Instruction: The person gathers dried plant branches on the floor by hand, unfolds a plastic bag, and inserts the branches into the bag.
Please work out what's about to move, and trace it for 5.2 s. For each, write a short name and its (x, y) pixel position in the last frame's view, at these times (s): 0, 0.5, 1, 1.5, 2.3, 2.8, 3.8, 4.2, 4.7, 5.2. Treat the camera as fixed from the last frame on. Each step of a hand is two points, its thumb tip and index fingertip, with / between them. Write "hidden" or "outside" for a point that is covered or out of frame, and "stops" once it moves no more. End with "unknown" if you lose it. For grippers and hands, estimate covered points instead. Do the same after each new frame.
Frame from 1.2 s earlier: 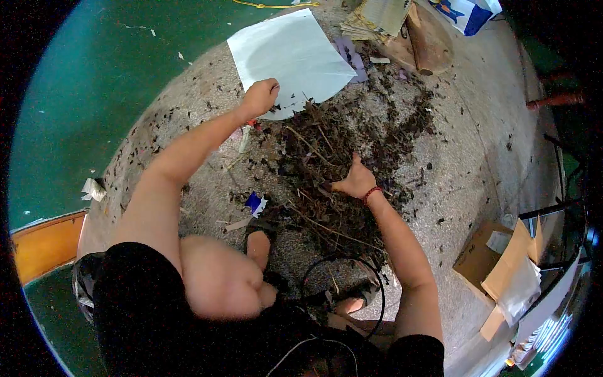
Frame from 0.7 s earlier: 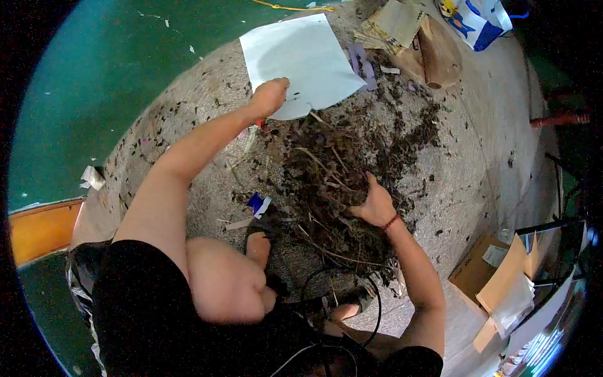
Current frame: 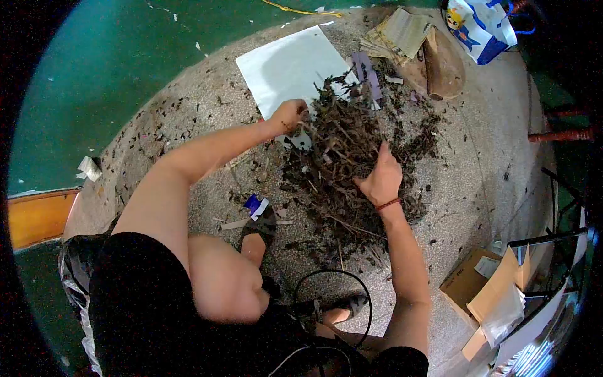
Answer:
translucent white plastic bag: (292, 75) (300, 66) (301, 62) (298, 62) (305, 61) (308, 63) (315, 60) (311, 62) (317, 62) (324, 62)
bunch of dried plant branches: (344, 151) (330, 153) (326, 160) (324, 164) (331, 157) (333, 151) stops
left hand: (305, 115)/(307, 109) (307, 86)/(302, 89) (332, 81)/(329, 82) (324, 97)/(332, 91) (314, 86)/(323, 79) (303, 80)/(303, 76) (318, 79)/(319, 83) (306, 85)/(310, 80) (312, 99)/(321, 95) (326, 94)/(336, 90)
right hand: (357, 177)/(386, 141) (349, 181)/(367, 143) (344, 185)/(356, 146) (347, 173)/(350, 151) (348, 178)/(364, 139) (352, 167)/(371, 136) (351, 166)/(372, 138) (351, 166)/(370, 137) (353, 164)/(372, 139) (352, 158)/(371, 142)

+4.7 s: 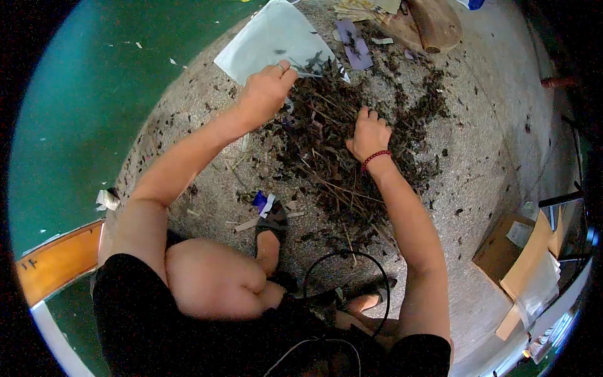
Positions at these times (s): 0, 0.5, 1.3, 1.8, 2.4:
translucent white plastic bag: (276, 43) (282, 42) (295, 41) (300, 40) (307, 40)
bunch of dried plant branches: (330, 134) (332, 131) (344, 135) (339, 121) (339, 124)
left hand: (282, 83)/(291, 77) (296, 74)/(305, 67) (344, 80)/(352, 75) (308, 56)/(307, 51) (300, 39)/(301, 35)
right hand: (353, 141)/(367, 110) (351, 135)/(367, 113) (357, 123)/(372, 114) (342, 121)/(332, 87) (346, 116)/(335, 92)

